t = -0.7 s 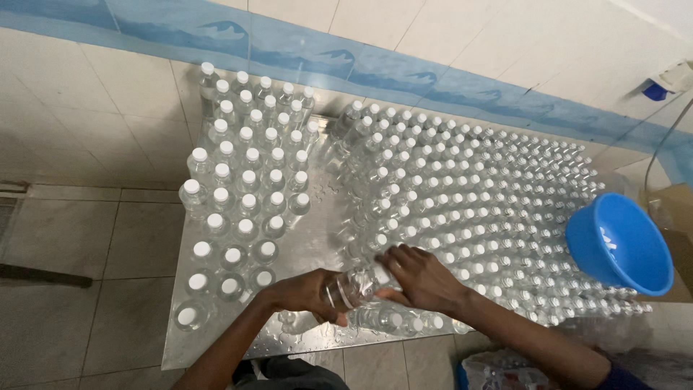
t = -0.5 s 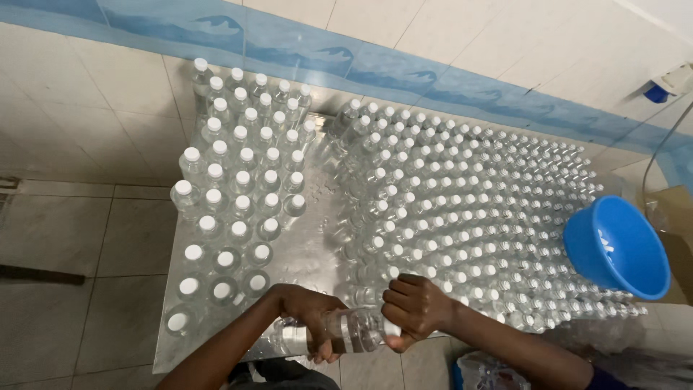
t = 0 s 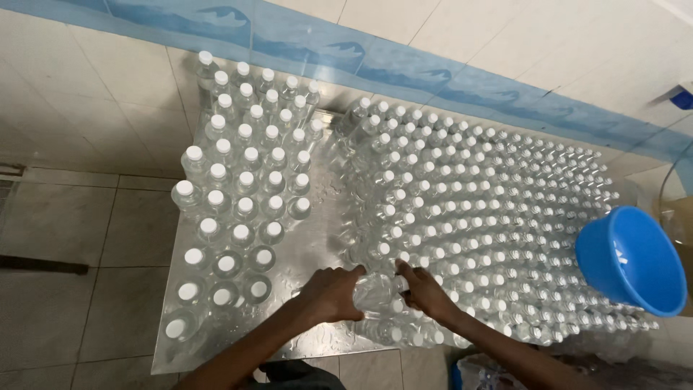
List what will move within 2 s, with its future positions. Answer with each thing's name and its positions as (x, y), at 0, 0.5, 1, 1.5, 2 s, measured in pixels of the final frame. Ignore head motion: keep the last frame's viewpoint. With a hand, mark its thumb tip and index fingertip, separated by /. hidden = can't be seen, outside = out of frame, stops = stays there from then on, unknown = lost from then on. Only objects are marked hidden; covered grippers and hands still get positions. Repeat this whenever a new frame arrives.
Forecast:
clear plastic bottle with white cap: (368, 290) (358, 281) (353, 181) hidden hidden
left hand: (362, 319)/(365, 271) (349, 291)/(365, 259) (369, 231)/(358, 179) (302, 322)/(290, 291) (298, 289)/(288, 252)
right hand: (398, 259)/(390, 281) (396, 258)/(395, 271) (361, 159)/(365, 168) (352, 161)/(349, 145) (294, 225)/(311, 203)

